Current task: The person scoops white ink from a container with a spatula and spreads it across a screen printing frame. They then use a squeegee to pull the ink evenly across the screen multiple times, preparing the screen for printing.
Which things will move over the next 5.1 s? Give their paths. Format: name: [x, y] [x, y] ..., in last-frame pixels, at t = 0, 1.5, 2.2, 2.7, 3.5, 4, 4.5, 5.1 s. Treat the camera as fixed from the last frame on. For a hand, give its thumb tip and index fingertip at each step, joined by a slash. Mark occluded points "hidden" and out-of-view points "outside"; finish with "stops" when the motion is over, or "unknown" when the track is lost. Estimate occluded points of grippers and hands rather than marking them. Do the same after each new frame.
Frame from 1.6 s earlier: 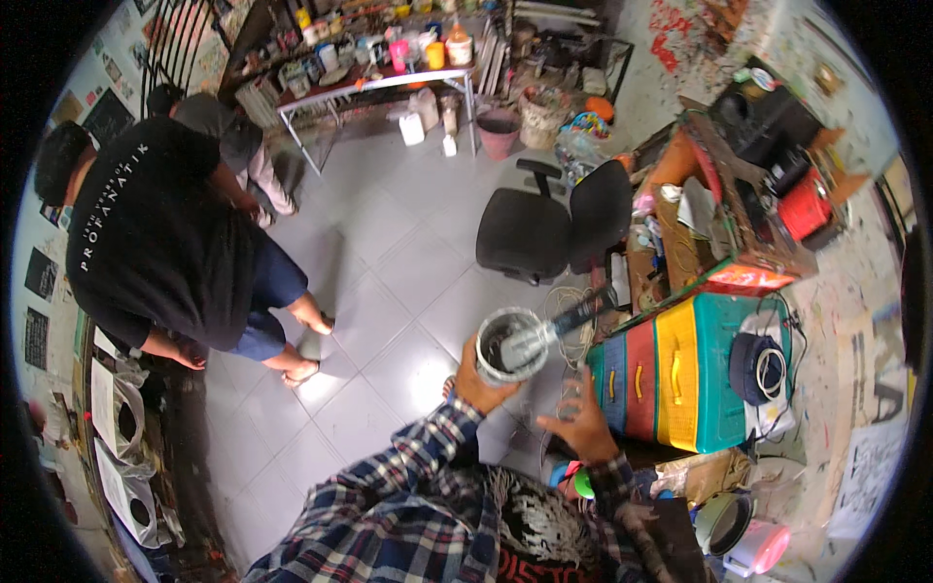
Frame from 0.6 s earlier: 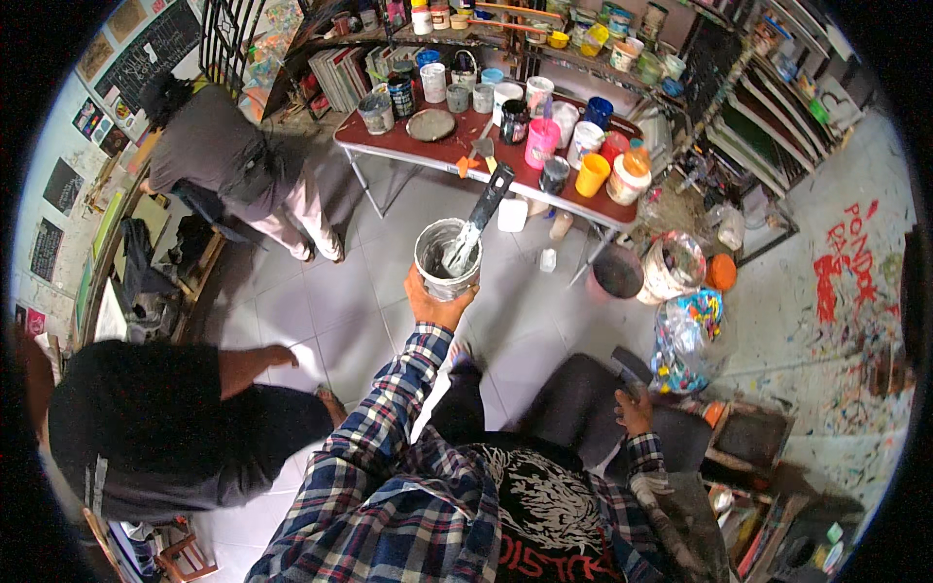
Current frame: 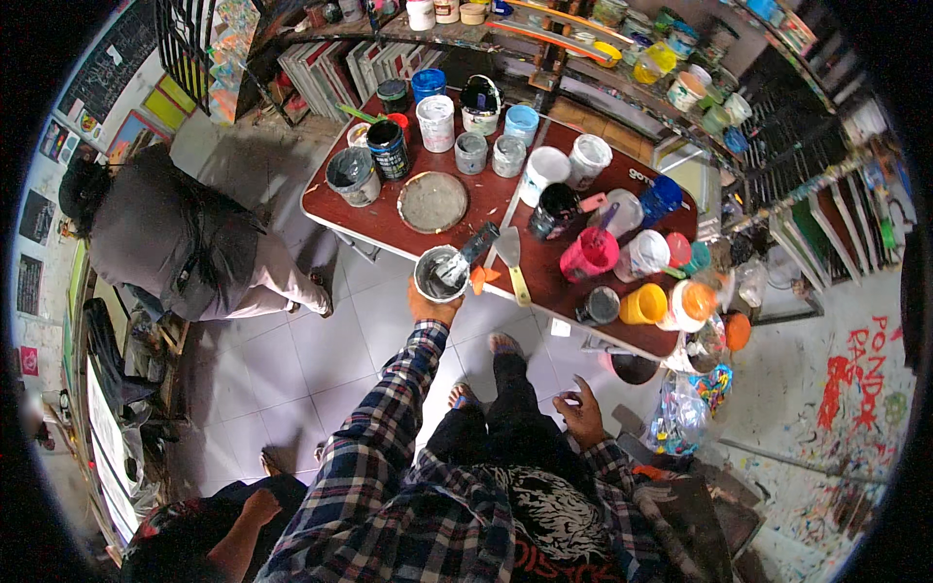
white ink container with spatula: [440, 275] [453, 257] hidden hidden hidden hidden hidden hidden
left hand: [458, 274]/[448, 260] [411, 483]/[378, 500] outside outside outside outside outside outside
right hand: [555, 401]/[574, 378] [423, 356]/[416, 366] outside outside outside outside outside outside

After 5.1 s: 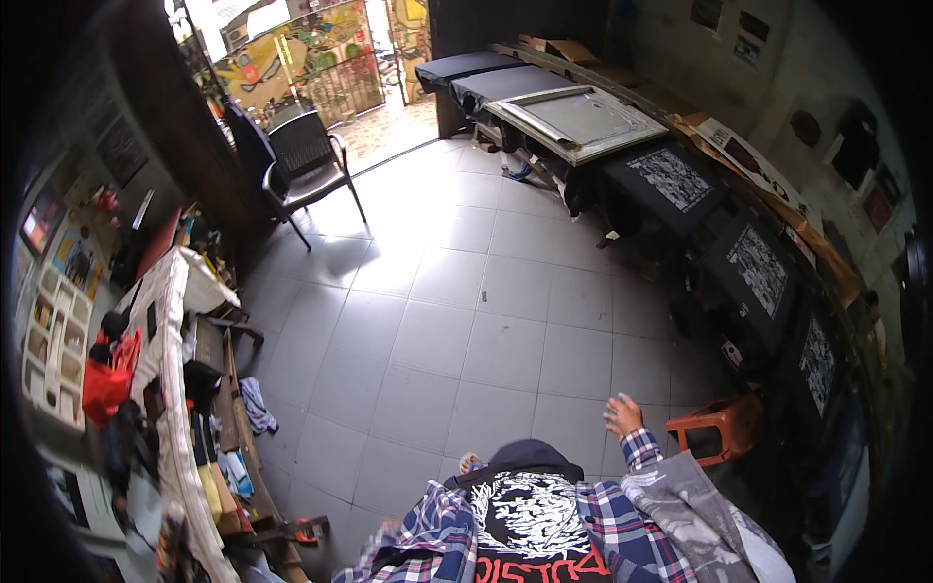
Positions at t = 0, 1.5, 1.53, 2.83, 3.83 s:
metal squeegee with yellow blade: [534, 121] [547, 108] [548, 107] [622, 91] [600, 102]
left hand: [416, 504]/[398, 502] [495, 134]/[504, 111] [495, 136]/[504, 112] [604, 91]/[612, 84] [584, 108]/[583, 104]
right hand: [612, 399]/[618, 395] [551, 134]/[560, 127] [553, 132]/[562, 126] [651, 121]/[660, 118] [627, 134]/[638, 132]

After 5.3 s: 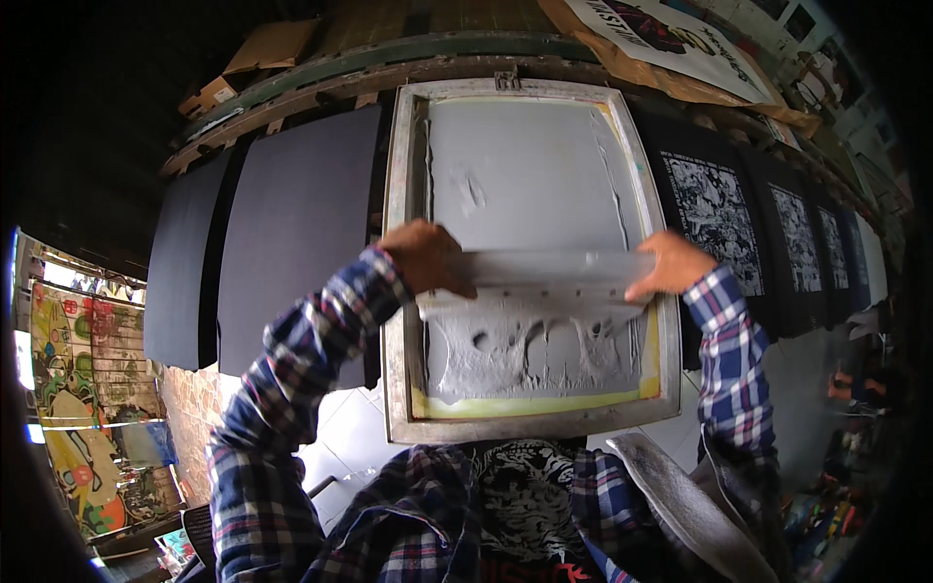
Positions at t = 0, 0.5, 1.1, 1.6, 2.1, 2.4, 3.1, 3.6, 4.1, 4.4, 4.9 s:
metal squeegee with yellow blade: [542, 274] [530, 117] [524, 92] [530, 176] [540, 362] [539, 407] [542, 142] [526, 98] [525, 96] [524, 93] [532, 136]
left hand: [471, 295]/[451, 270] [471, 127]/[462, 112] [469, 99]/[462, 82] [469, 187]/[463, 171] [460, 372]/[465, 351] [459, 423]/[466, 402] [478, 151]/[466, 130] [472, 107]/[464, 92] [497, 107]/[466, 94] [491, 107]/[466, 89] [497, 147]/[465, 134]
right hand: [632, 291]/[638, 265] [592, 137]/[596, 117] [589, 106]/[591, 84] [618, 196]/[608, 172] [639, 373]/[628, 347] [638, 422]/[627, 395] [615, 166]/[619, 145] [587, 112]/[589, 95] [561, 109]/[577, 87] [563, 112]/[579, 87] [574, 154]/[593, 126]

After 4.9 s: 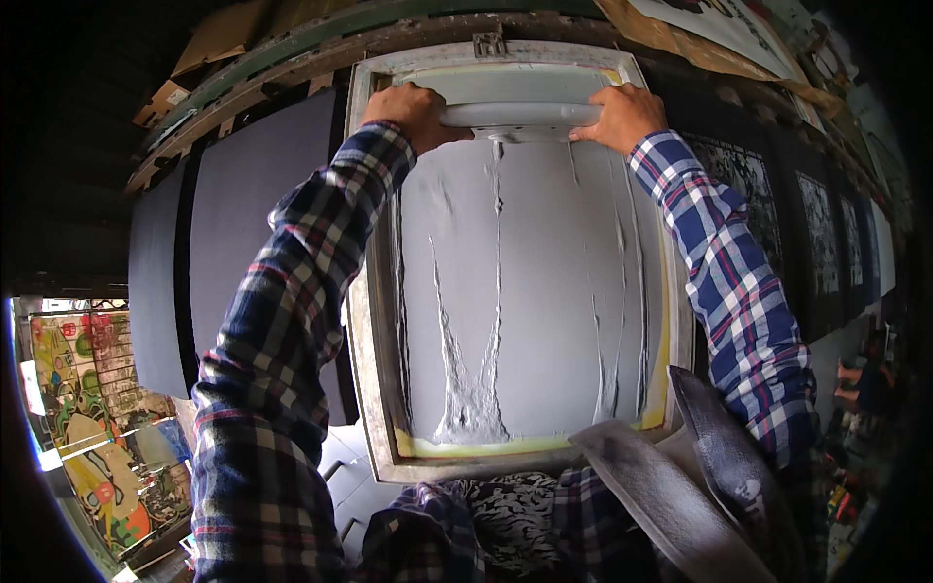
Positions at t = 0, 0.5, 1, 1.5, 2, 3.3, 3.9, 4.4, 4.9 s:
metal squeegee with yellow blade: [518, 117] [533, 273] [530, 446] [534, 296] [505, 71] [536, 410] [523, 482] [552, 469] [582, 475]
left hand: [472, 136]/[432, 119] [478, 274]/[434, 257] [473, 422]/[455, 416] [470, 283]/[431, 262] [460, 86]/[430, 73] [483, 393]/[455, 380] [469, 463]/[460, 438] [431, 432]/[410, 407] [348, 364]/[359, 359]
right hand: [573, 138]/[596, 100] [597, 264]/[620, 235] [611, 411]/[621, 393] [615, 281]/[633, 249] [559, 90]/[573, 63] [613, 377]/[623, 353] [588, 444]/[610, 416] [569, 448]/[608, 397] [660, 364]/[670, 350]

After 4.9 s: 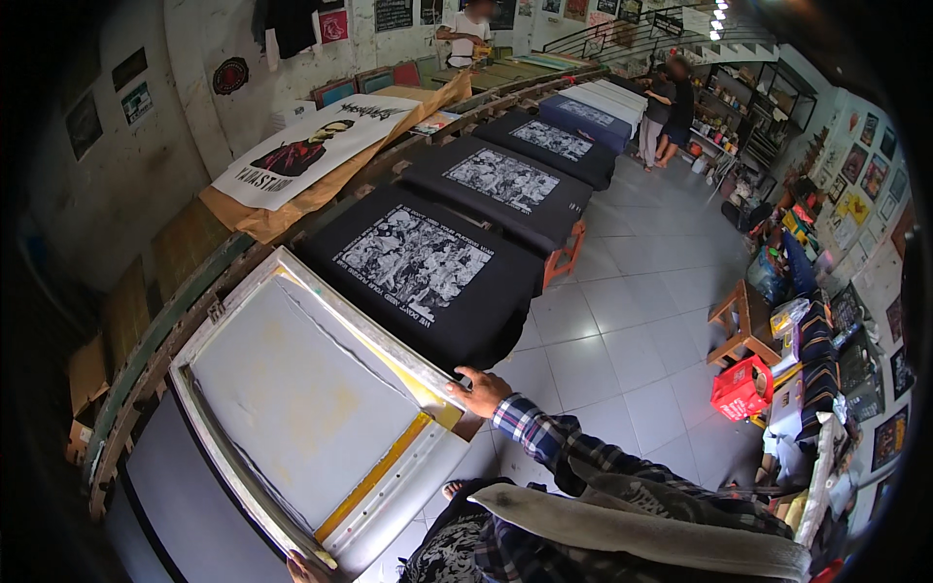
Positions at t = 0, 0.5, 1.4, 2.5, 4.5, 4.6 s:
screen printing frame: [306, 401] [300, 402] [311, 415] [298, 465] [266, 364] [266, 366]
left hand: [283, 548]/[293, 545] [281, 551]/[288, 552] [291, 581]/[316, 578] outside [266, 573]/[283, 574] [267, 572]/[284, 574]
right hand: [446, 385]/[459, 370] [437, 384]/[449, 374] [441, 387]/[462, 395] [405, 388]/[425, 397] [449, 318]/[471, 339] [451, 317]/[472, 339]

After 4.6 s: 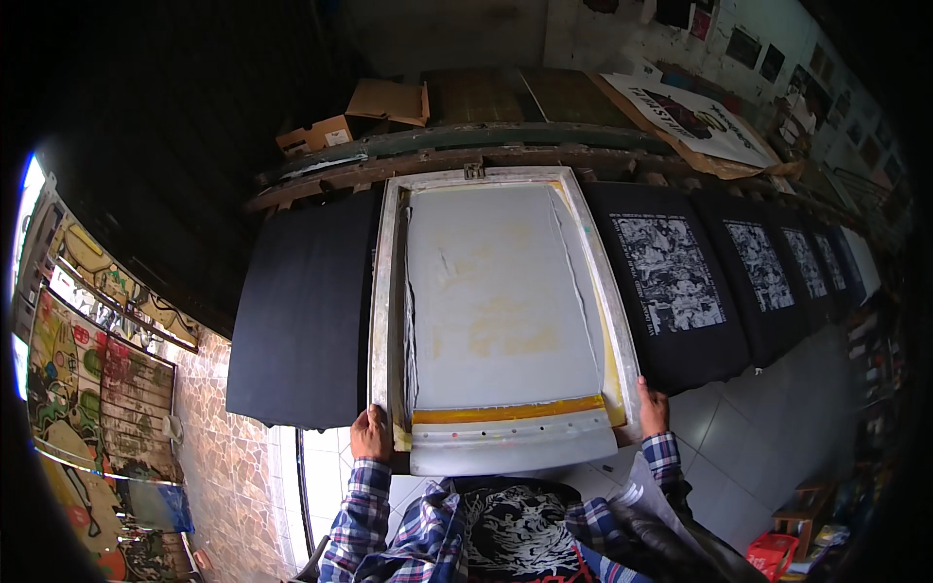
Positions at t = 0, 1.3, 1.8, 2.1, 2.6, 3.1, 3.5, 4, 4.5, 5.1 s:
metal squeegee with yellow blade: [512, 436] [502, 417] [502, 414] [496, 376] [511, 380] [508, 438] [513, 444] [509, 411] [512, 417] [500, 346]
left hand: [372, 403]/[379, 412] [379, 386]/[383, 394] [388, 382]/[391, 393] [386, 384]/[392, 393] [371, 379]/[364, 367] [445, 464]/[452, 443] [450, 470]/[459, 450] [436, 438]/[442, 414] [458, 443]/[459, 413] [445, 357]/[448, 329]
right hand: [641, 378]/[641, 404] [563, 437]/[542, 413] [558, 427]/[547, 405] [538, 387]/[542, 358] [570, 390]/[560, 370] [575, 444]/[560, 424] [578, 450]/[565, 431] [560, 422]/[547, 401] [569, 425]/[557, 401] [551, 341]/[539, 320]

